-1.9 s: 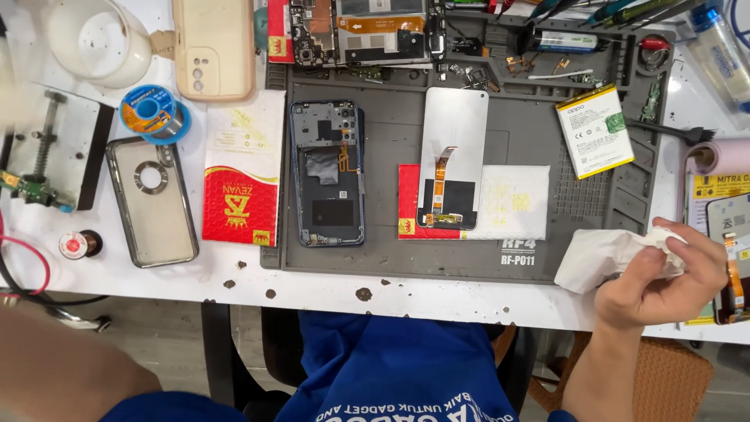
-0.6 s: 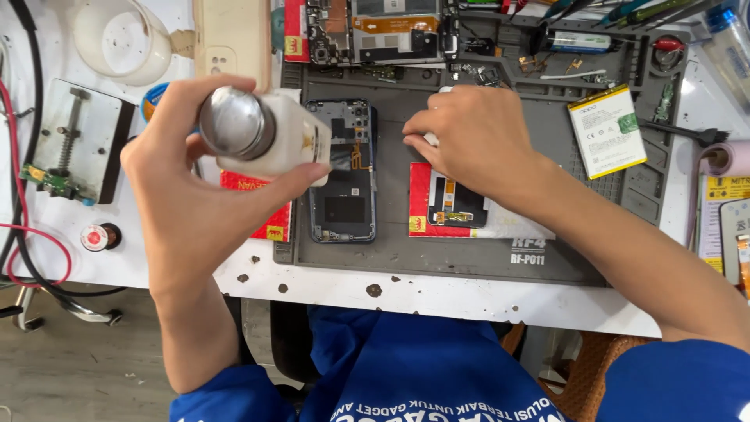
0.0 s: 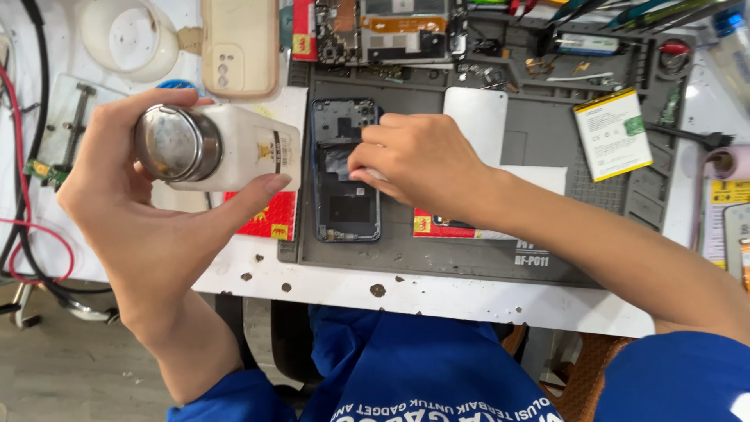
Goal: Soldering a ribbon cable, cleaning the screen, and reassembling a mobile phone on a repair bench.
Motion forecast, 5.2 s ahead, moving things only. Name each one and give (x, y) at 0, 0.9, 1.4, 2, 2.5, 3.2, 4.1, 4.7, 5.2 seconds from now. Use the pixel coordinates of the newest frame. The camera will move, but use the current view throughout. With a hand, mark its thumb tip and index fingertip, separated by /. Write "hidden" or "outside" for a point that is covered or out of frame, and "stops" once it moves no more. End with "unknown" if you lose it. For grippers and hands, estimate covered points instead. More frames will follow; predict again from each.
white tissue: (375, 175) (613, 147) (566, 164) (567, 156) (490, 125) (462, 118) (540, 149) (637, 155) (552, 214)
white pump bottle with metal lid: (223, 147) (423, 117) (428, 122) (428, 126) (421, 123) (424, 120) (430, 118) hidden hidden
left hand: (283, 167)/(190, 106) (466, 161)/(420, 68) (434, 129)/(429, 91) (437, 61)/(396, 82) (432, 168)/(428, 81) (437, 147)/(431, 89) (426, 148)/(453, 102) (373, 19)/outside unknown
right hand: (358, 172)/(364, 167) (574, 122)/(574, 122) (549, 142)/(549, 120) (555, 147)/(583, 125) (469, 106)/(469, 102) (456, 105)/(441, 109) (538, 96)/(540, 85) (666, 95)/(672, 82) (536, 189)/(537, 171)

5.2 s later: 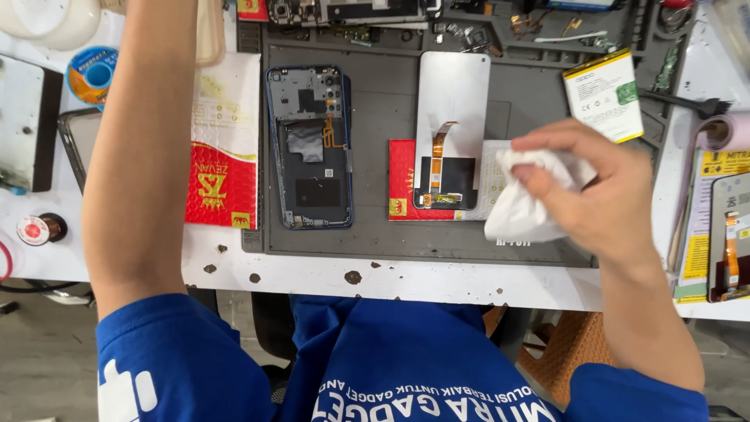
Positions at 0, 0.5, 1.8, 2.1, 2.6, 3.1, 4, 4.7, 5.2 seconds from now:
white tissue: (533, 197) (558, 222) (440, 202) (444, 204) (428, 201) (483, 189) (431, 193) (433, 194) (544, 193)
right hand: (516, 169)/(518, 149) (587, 184)/(587, 177) (436, 202)/(431, 194) (443, 207)/(434, 196) (442, 192)/(429, 194) (470, 189)/(469, 168) (439, 197)/(428, 196) (440, 198)/(429, 196) (565, 153)/(555, 126)

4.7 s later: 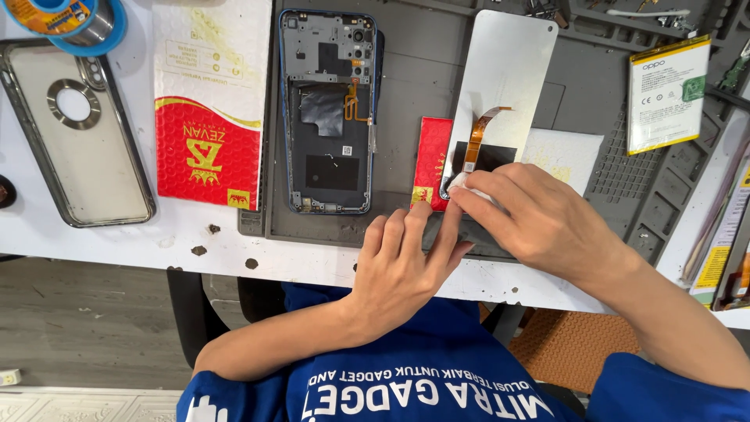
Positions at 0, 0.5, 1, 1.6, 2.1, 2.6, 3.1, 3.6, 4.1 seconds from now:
white tissue: (466, 186) (591, 198) (557, 175) (490, 194) (487, 189) (485, 189) (492, 170) (476, 185) (476, 184)
left hand: (472, 241)/(454, 203) (472, 237)/(459, 199) (470, 237)/(457, 199) (466, 238)/(453, 202) (466, 240)/(453, 202) (463, 236)/(451, 203) (465, 239)/(455, 199) (468, 239)/(452, 206) (481, 259)/(452, 204)
right hand: (474, 192)/(462, 189) (624, 154)/(619, 121) (563, 174)/(544, 182) (497, 204)/(478, 193) (470, 200)/(463, 192) (470, 200)/(465, 193) (508, 184)/(480, 172) (483, 185)/(456, 189) (481, 183)/(458, 186)

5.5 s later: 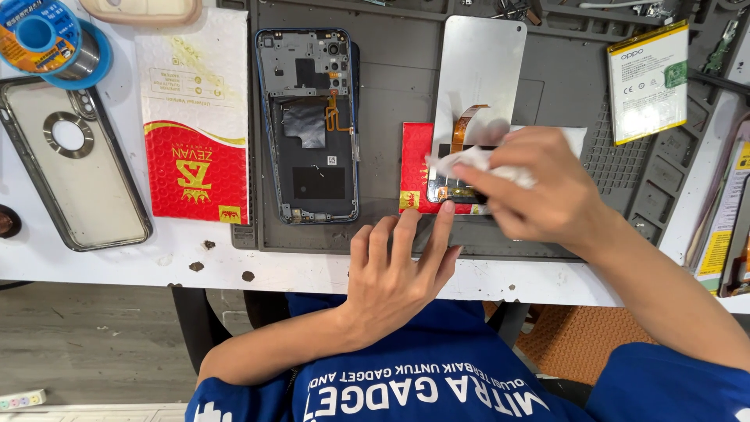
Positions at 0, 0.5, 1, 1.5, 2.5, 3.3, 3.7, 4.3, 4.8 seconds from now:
white tissue: (483, 165) (740, 169) outside outside stops
silver-backed phone screen with orange ribbon cable: (477, 110) (477, 110) (477, 110) (472, 119) (722, 58) (692, 63) (698, 59) (684, 45) (679, 46)
left hand: (458, 243)/(449, 204) (450, 234)/(433, 218) (422, 189)/(425, 171) (425, 147)/(422, 117) (566, 264)/(608, 78) (541, 264)/(586, 101) (541, 259)/(585, 101) (534, 240)/(571, 88) (534, 238)/(563, 88)
right hand: (489, 174)/(458, 170) (727, 159)/(724, 158) unknown

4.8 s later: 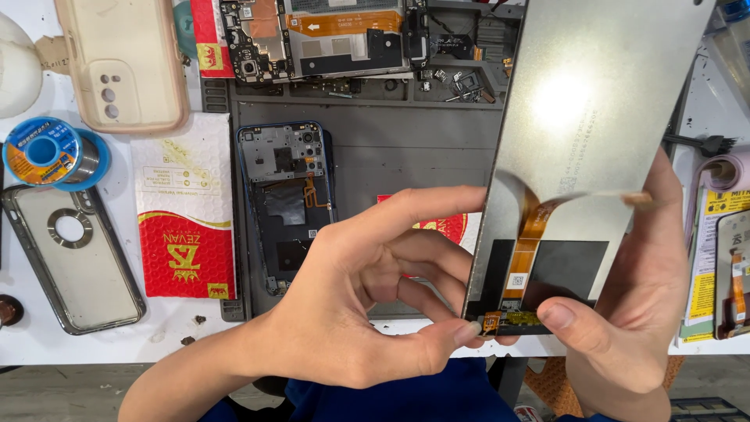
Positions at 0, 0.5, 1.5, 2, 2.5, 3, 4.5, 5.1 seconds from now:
silver-backed phone screen with orange ribbon cable: (580, 158) (571, 156) (568, 149) (568, 154) (571, 148) (542, 171) (544, 212) (535, 217)
left hand: (470, 338)/(485, 198) (470, 331)/(483, 194) (466, 323)/(480, 192) (466, 321)/(481, 188) (468, 313)/(475, 185) (464, 270)/(478, 186) (487, 298)/(489, 210) (478, 303)/(481, 211)
right hand: (554, 302)/(631, 136) (552, 299)/(627, 138) (545, 289)/(616, 133) (547, 289)/(616, 135) (543, 292)/(618, 135) (540, 214)/(555, 148) (530, 237)/(527, 174) (529, 248)/(523, 190)

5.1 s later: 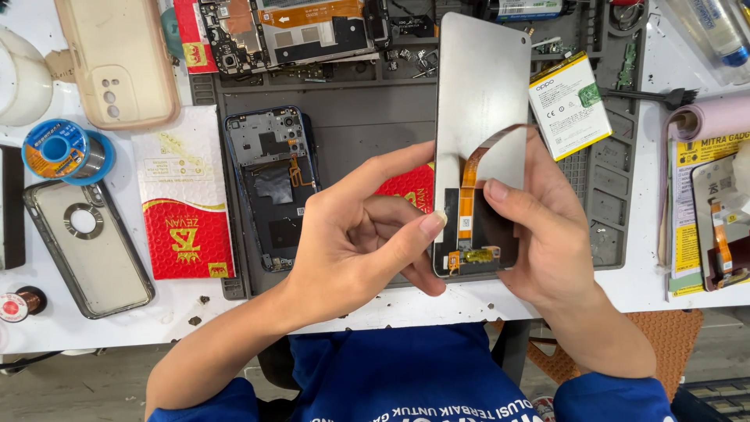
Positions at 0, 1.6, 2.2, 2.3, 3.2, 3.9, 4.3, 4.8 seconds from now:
silver-backed phone screen with orange ribbon cable: (480, 145) (534, 122) (594, 113) (584, 114) (523, 131) (505, 142) (531, 126) (559, 131)
phone midframe with circuit board: (293, 28) (293, 28) (293, 28) (293, 28) hidden (417, 156) (417, 138) (369, 135)
left hand: (438, 226)/(439, 151) (271, 220)/(236, 210) outside unknown
right hand: (490, 186)/(485, 138) (536, 188)/(503, 124) (607, 177)/(563, 114) (599, 174)/(552, 116) (557, 148)/(497, 136) (467, 251)/(444, 134) (446, 236)/(474, 109) (550, 199)/(508, 98)

